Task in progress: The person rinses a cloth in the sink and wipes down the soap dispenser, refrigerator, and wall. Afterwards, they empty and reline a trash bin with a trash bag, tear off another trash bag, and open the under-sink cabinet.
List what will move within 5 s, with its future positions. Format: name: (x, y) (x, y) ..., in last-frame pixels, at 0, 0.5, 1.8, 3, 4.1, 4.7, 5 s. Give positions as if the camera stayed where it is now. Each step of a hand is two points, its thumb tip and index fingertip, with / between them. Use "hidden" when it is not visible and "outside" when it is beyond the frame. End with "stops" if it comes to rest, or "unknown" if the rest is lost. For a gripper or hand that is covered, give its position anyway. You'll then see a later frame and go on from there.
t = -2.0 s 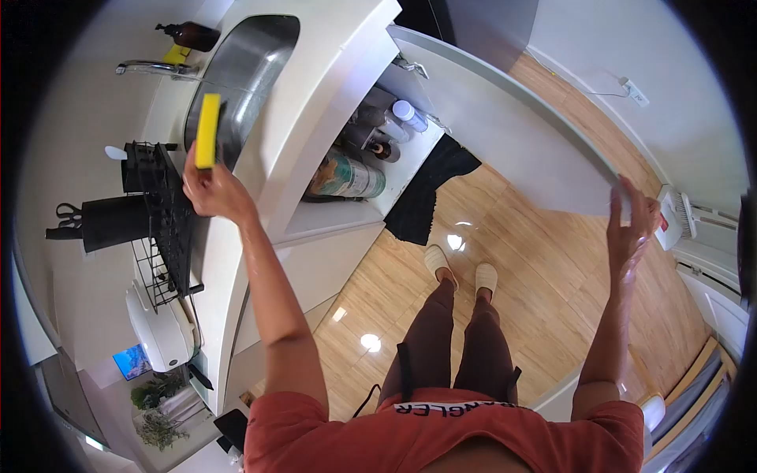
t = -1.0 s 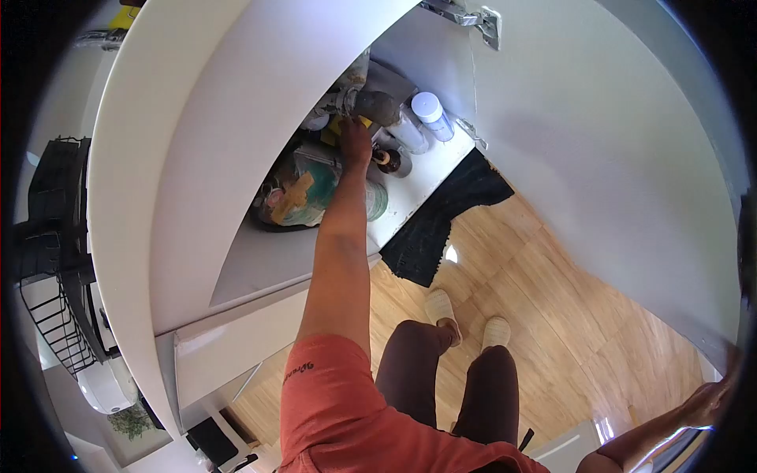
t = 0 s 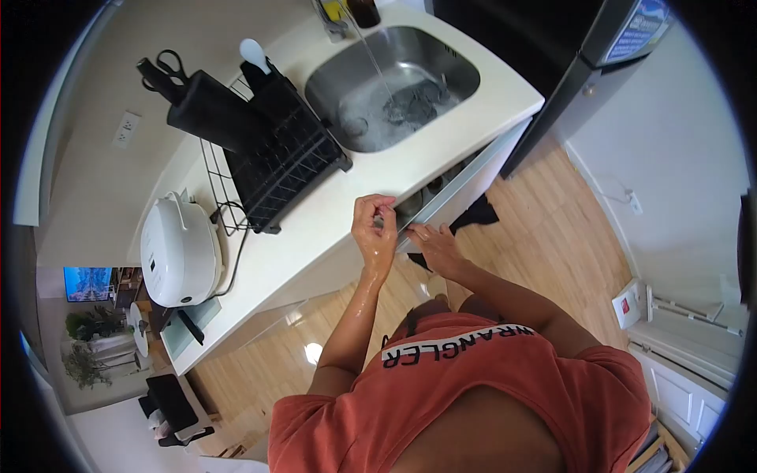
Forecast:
gray cleaning cloth: (413, 103) (413, 103) (405, 114) (402, 101) (392, 79) (390, 81) (395, 89)
left hand: (386, 209)/(390, 201) (384, 116)/(384, 111) (382, 93)/(390, 93) (384, 98)/(391, 100) (371, 79)/(378, 74) (374, 76)/(370, 72) (402, 69)/(404, 66)
right hand: (425, 247)/(409, 231) (397, 86)/(398, 90) (371, 79)/(379, 90) (387, 84)/(393, 88) (378, 61)/(378, 65) (387, 53)/(390, 60) (375, 68)/(381, 71)

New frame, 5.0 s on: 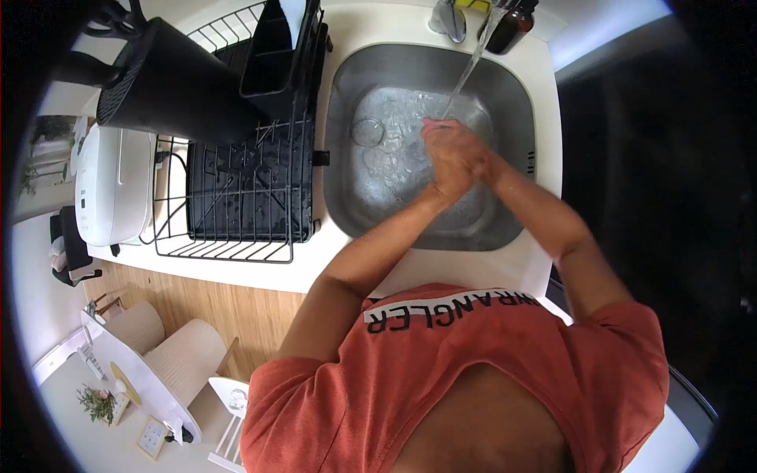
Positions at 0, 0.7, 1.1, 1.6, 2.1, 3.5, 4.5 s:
gray cleaning cloth: (441, 150) (434, 169) (437, 155) (428, 147) (441, 130) (475, 175) (556, 61)
left hand: (468, 148)/(474, 147) (466, 193)/(463, 189) (478, 172)/(481, 161) (436, 117)/(434, 105) (433, 113)/(448, 121) (492, 201)/(500, 193) (505, 46)/(487, 14)
right hand: (441, 131)/(443, 135) (419, 157)/(423, 153) (425, 138)/(427, 137) (428, 102)/(422, 105) (444, 104)/(449, 101) (447, 157)/(449, 167) (580, 48)/(571, 44)

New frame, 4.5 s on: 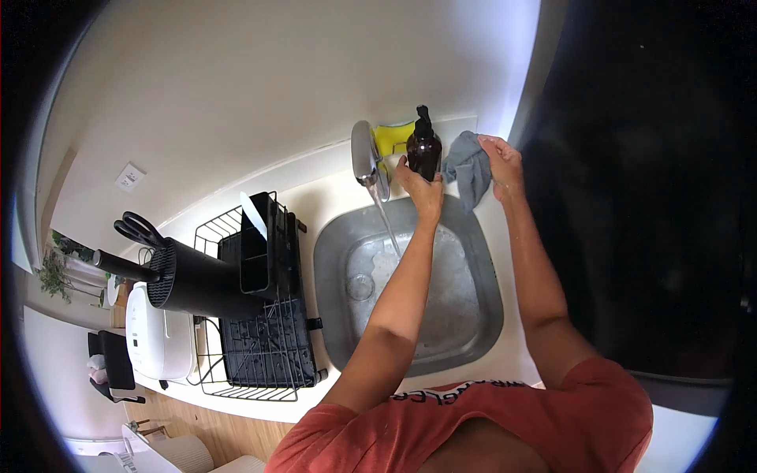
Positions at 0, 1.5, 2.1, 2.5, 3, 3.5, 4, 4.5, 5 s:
gray cleaning cloth: (467, 168) (410, 331) (343, 186) (360, 214) (467, 174) (401, 168) (467, 184) (481, 214) (402, 165)
brown pump soap dispenser: (423, 151) (352, 308) (341, 325) (335, 329) (384, 313) (461, 208) (435, 152) (434, 143) (437, 152)
left hand: (428, 176)/(402, 156) (390, 335)/(330, 309) (367, 343)/(320, 324) (368, 349)/(320, 330) (414, 335)/(369, 309) (485, 233)/(439, 197) (458, 165)/(420, 149) (455, 162)/(420, 143) (437, 212)/(427, 202)
right hand: (479, 142)/(474, 141) (393, 317)/(389, 322) (324, 196)/(331, 177) (348, 224)/(345, 215) (446, 187)/(462, 167) (398, 189)/(394, 171) (465, 198)/(457, 188) (482, 231)/(471, 218) (413, 173)/(396, 163)

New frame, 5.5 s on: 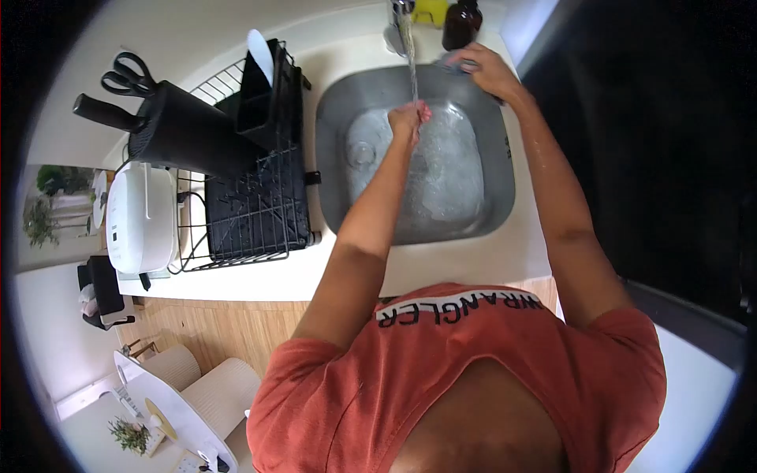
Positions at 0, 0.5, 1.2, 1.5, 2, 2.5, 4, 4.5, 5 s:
gray cleaning cloth: (459, 64) (461, 255) (516, 211) (519, 172) (519, 156) stops
round metal sink strainer: (362, 154) (371, 155) (384, 158) (405, 158) (386, 159) stops
left hand: (418, 103)/(423, 103) (418, 118)/(417, 124) (376, 162)/(364, 152) (398, 157)/(399, 151) (391, 165)/(368, 153) (474, 170)/(474, 150) (406, 183)/(396, 169) (429, 115)/(442, 103) (317, 150)/(324, 134)
right hand: (462, 70)/(450, 64) (467, 285)/(456, 279) (515, 239)/(507, 226) (514, 197)/(509, 179) (514, 180)/(509, 163) stops

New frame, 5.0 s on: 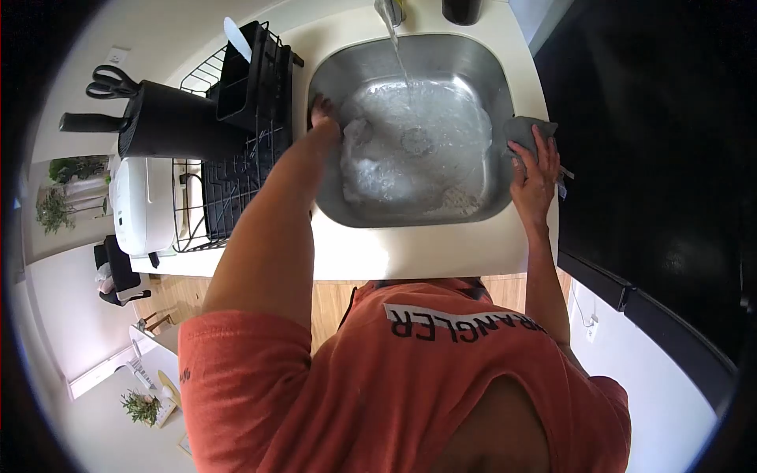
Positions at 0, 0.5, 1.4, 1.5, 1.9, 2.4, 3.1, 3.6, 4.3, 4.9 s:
gray cleaning cloth: (529, 135) (530, 145) (527, 137) (527, 138) (534, 141) (554, 33) (665, 69) (582, 185) hidden outside
left hand: (318, 126)/(325, 110) (414, 223)/(418, 216) (504, 103)/(492, 87) (508, 144)/(499, 125) (436, 120)/(444, 118) (419, 91)/(424, 95) (422, 88)/(420, 87) (431, 81)/(433, 83) (417, 85)/(419, 83) (404, 68)/(410, 77)
right hand: (518, 160)/(514, 145) (522, 169)/(518, 155) (520, 164)/(516, 149) (520, 165)/(516, 150) (544, 160)/(530, 137) (548, 62)/(546, 45) (678, 89)/(673, 57) (574, 215)/(578, 196) unknown

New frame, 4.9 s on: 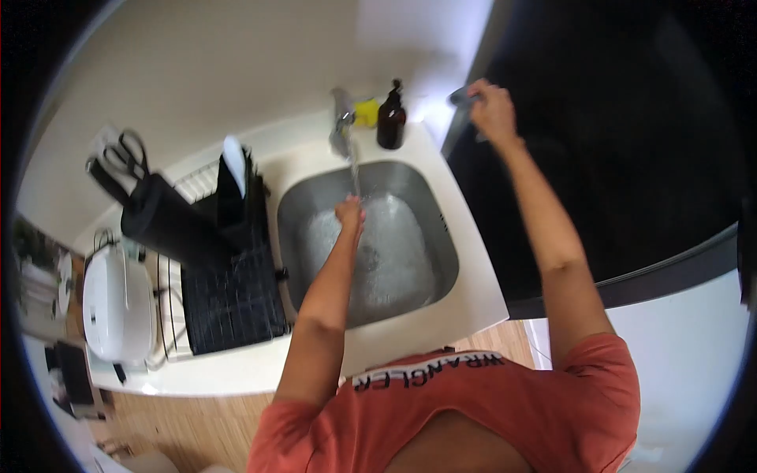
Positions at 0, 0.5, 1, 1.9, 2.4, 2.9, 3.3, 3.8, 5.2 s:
gray cleaning cloth: (466, 99) (537, 52) (590, 59) (357, 144) (385, 115) (339, 124) (358, 211) (294, 9) (180, 60)
left hand: (352, 194)/(356, 201) (331, 149)/(343, 163) (344, 142)/(347, 152) (350, 218)/(343, 212) (342, 211)/(334, 205) (346, 212)/(336, 207) (349, 209)/(353, 203) (363, 233)/(365, 232) (356, 237)/(356, 237)
right hand: (481, 98)/(476, 93) (507, 63)/(507, 43) (561, 46)/(557, 23) (349, 136)/(341, 127) (376, 92)/(367, 86) (329, 120)/(327, 114) (362, 205)/(354, 176) (303, 30)/(288, 11) (195, 79)/(171, 82)

